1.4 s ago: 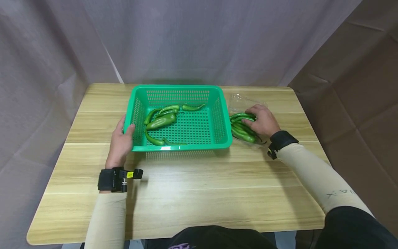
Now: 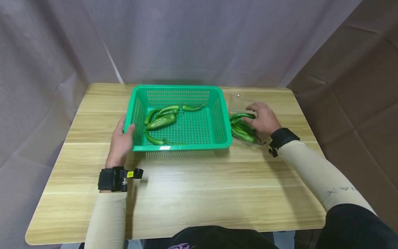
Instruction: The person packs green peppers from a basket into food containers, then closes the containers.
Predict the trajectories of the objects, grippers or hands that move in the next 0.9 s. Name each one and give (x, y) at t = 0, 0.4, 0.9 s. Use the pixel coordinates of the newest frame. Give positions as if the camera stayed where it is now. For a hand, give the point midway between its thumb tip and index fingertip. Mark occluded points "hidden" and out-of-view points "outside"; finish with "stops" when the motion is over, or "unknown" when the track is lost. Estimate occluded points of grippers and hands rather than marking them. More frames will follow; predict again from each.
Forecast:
right hand: (250, 114) (247, 103) (219, 88)

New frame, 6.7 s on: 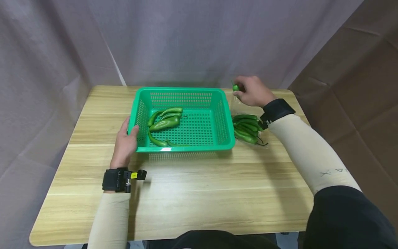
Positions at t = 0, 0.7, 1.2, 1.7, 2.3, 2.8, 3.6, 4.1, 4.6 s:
small green chili pepper: (236, 88) (251, 105) (253, 116) (252, 126) (250, 129) (249, 128) stops
right hand: (240, 92) (259, 101) (264, 114) (262, 127) (260, 131) (260, 130) (259, 133) (259, 133) (261, 131)

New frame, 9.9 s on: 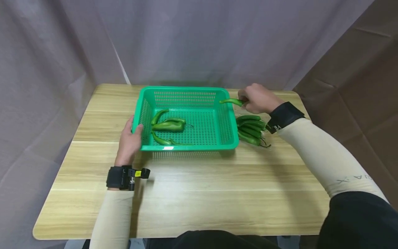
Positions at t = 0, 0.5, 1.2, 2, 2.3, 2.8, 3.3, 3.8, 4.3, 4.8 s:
slender green chili pepper: (233, 102) (247, 106) (250, 126) (247, 127) (248, 131) (245, 131) (244, 131) (244, 131) hidden hidden
right hand: (253, 102) (267, 110) (268, 135) (260, 140) (260, 140) (259, 141) (257, 141) (256, 140) (248, 122) (201, 111)

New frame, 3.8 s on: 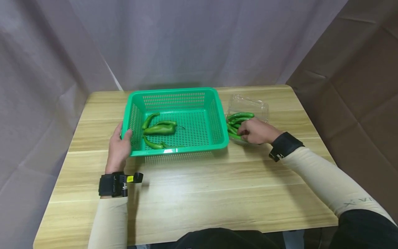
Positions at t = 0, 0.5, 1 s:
right hand: (247, 138) (236, 120) (190, 112)

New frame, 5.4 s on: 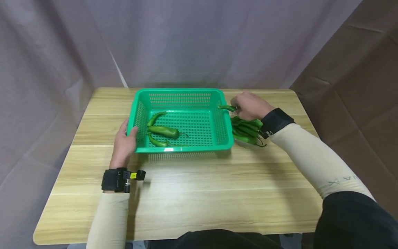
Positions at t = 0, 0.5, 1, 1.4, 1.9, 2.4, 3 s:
short green chili pepper: (228, 108) (231, 111) (241, 117) (242, 125) (239, 129) (239, 130) hidden
right hand: (244, 111) (239, 113) (243, 120) (246, 126) (247, 134) (246, 134) (240, 104)

